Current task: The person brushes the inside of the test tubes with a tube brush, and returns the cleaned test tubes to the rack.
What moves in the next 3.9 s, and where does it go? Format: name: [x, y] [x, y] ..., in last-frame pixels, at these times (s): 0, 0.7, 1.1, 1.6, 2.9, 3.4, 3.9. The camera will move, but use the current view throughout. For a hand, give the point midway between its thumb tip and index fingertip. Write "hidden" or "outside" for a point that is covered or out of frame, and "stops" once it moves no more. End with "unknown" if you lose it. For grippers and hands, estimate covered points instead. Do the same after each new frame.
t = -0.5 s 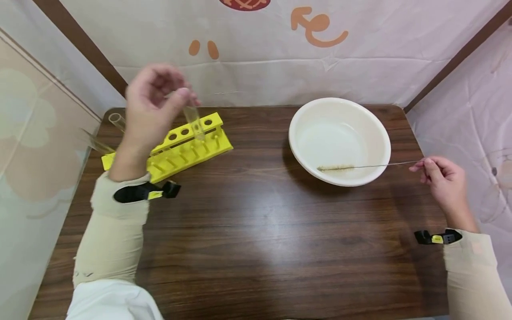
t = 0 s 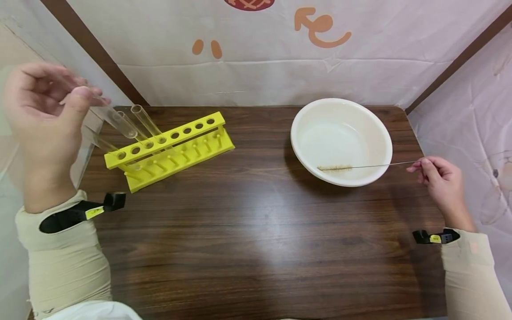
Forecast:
clear glass test tube: [93, 104] [94, 120] [106, 133] [114, 141] stops
left hand: [73, 81] [82, 107] [99, 121] [106, 133] [110, 139] [89, 104] [115, 126]
right hand: [408, 163] [408, 162] [407, 162] [407, 162] [403, 163] [399, 168] [398, 169]

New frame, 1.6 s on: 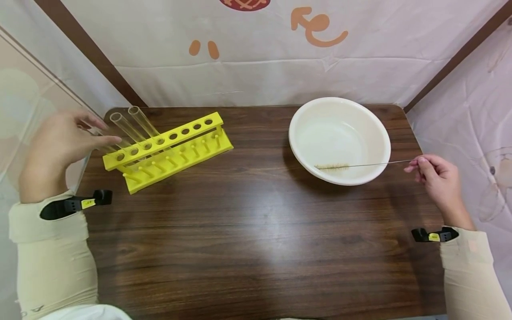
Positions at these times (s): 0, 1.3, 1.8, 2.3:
left hand: [104, 134] [108, 141] [86, 106] [113, 127]
right hand: [404, 160] [401, 161] [397, 167] [396, 168]

